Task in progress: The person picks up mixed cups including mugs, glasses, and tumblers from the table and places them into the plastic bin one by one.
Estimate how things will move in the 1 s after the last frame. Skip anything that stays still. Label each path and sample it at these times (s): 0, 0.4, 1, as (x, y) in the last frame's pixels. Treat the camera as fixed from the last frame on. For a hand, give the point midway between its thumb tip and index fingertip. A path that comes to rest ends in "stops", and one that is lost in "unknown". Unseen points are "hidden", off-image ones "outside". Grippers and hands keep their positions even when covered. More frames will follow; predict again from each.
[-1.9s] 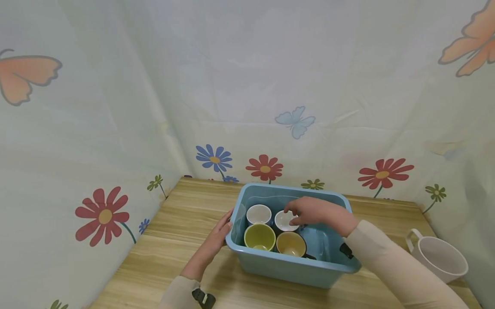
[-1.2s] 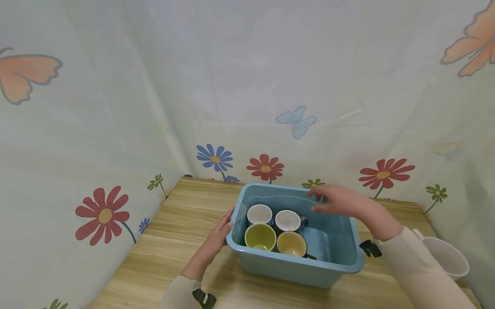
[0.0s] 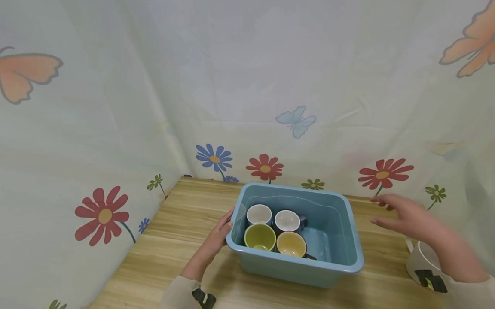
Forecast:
right hand: (362, 212) (383, 212) (408, 221)

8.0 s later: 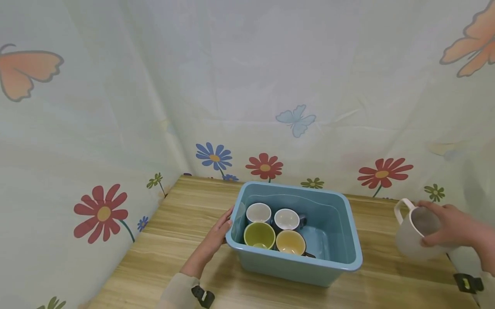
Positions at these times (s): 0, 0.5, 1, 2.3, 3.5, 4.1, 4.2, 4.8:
large white mug: (422, 233) (416, 228) (403, 214) (366, 196) (345, 199) (332, 208) (331, 209) (325, 214)
right hand: (412, 219) (404, 214) (393, 203) (356, 188) (333, 191) (319, 200) (317, 201) (310, 207)

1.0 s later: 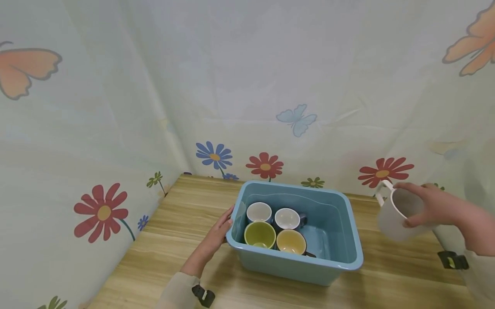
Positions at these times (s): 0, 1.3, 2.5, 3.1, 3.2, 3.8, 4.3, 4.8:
large white mug: (404, 214) (367, 196) (346, 199) (333, 208) (331, 209) (325, 213) (321, 216) (320, 218)
right hand: (394, 203) (357, 187) (334, 190) (319, 200) (318, 201) (311, 207) (307, 210) (306, 212)

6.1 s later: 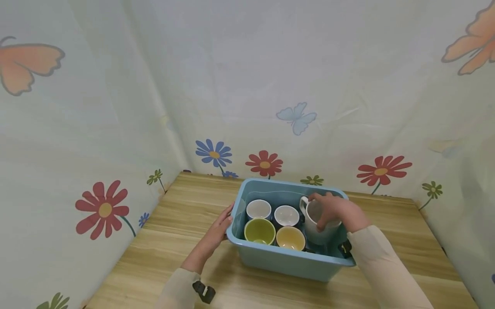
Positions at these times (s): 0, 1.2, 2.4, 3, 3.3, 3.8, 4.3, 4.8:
large white mug: (321, 221) (322, 227) (321, 231) stops
right hand: (307, 214) (308, 216) (306, 219) (305, 224) (304, 221) (305, 216) (306, 212) (309, 207)

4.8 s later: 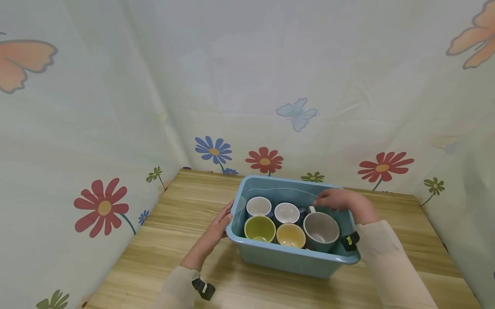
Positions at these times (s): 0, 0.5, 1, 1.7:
right hand: (310, 204) (314, 198) (321, 202) unknown

